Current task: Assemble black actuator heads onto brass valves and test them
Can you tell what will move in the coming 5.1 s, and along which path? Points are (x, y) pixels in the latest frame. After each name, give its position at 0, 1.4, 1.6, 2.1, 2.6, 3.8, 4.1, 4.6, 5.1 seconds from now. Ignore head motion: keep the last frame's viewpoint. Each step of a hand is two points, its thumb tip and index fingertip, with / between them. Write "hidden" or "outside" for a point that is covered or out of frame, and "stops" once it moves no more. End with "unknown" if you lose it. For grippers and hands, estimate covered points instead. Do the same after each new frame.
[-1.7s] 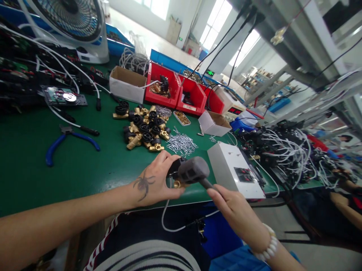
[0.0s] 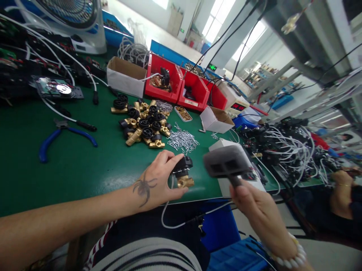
dark rubber mallet: (230, 169) (252, 165) (202, 173) (262, 163) (201, 173) (201, 167) (213, 165) (220, 168) (242, 178)
right hand: (235, 186)/(236, 203) (237, 183)/(232, 202) (221, 186)/(227, 205) (237, 178)/(230, 199) (219, 184)/(224, 203) (222, 178)/(222, 199) (222, 178)/(223, 200) (220, 177)/(218, 203) (238, 183)/(254, 240)

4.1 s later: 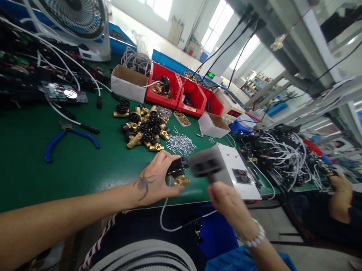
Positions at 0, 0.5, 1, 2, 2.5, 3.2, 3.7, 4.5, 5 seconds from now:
dark rubber mallet: (208, 168) (213, 171) (232, 180) (214, 174) (230, 172) (214, 148) (202, 156) stops
brass valve with black actuator head: (178, 172) (179, 171) (178, 171) (178, 171) (179, 172) (184, 166) (184, 173) (182, 169) (182, 165)
left hand: (181, 186)/(183, 159) (181, 186)/(181, 159) (181, 184)/(179, 159) (182, 185)/(180, 157) (181, 187)/(182, 159) (184, 182)/(176, 164) (189, 192)/(184, 167) (182, 183)/(183, 169) (189, 162)/(183, 152)
right hand: (216, 180)/(217, 201) (214, 179)/(213, 204) (231, 185)/(244, 236) (222, 187)/(215, 203) (221, 183)/(219, 204) (211, 166)/(208, 162) (199, 156)/(199, 146) (182, 169)/(187, 154) (187, 167)/(191, 147)

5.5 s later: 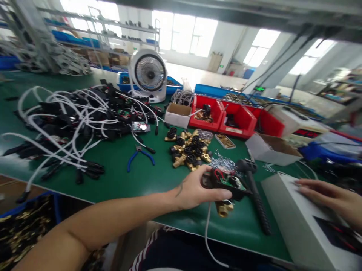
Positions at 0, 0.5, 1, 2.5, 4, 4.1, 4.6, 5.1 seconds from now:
brass valve with black actuator head: (225, 188) (232, 194) (232, 200) (224, 182) (217, 177) (217, 175) (207, 175) (197, 177)
left hand: (237, 199)/(223, 178) (237, 220)/(229, 178) (234, 222)/(230, 179) (222, 166)/(225, 173) (204, 162)/(228, 170) (203, 161)/(228, 170) (197, 155)/(221, 167) (209, 162)/(207, 182)

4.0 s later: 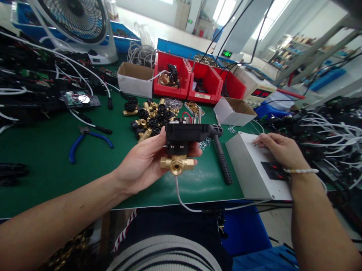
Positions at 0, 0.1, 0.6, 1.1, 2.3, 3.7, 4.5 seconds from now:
brass valve with black actuator head: (182, 145) (182, 143) (171, 145) (149, 150) (149, 149) (152, 143) (180, 142)
left hand: (167, 130)/(193, 133) (166, 130)/(192, 134) (157, 123)/(185, 132) (164, 127)/(162, 154) (163, 128)/(185, 118) (150, 124)/(171, 126) (169, 126)/(185, 125)
right hand: (259, 133)/(256, 143) (264, 131)/(258, 144) (253, 138)/(254, 141) (252, 140)/(254, 141) (250, 140)/(254, 141) (247, 140)/(252, 141) (252, 137)/(254, 141)

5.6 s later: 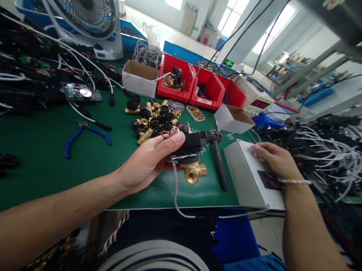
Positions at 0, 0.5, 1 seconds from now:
right hand: (251, 145)/(252, 149) (252, 146)/(254, 148) (285, 180)/(277, 171)

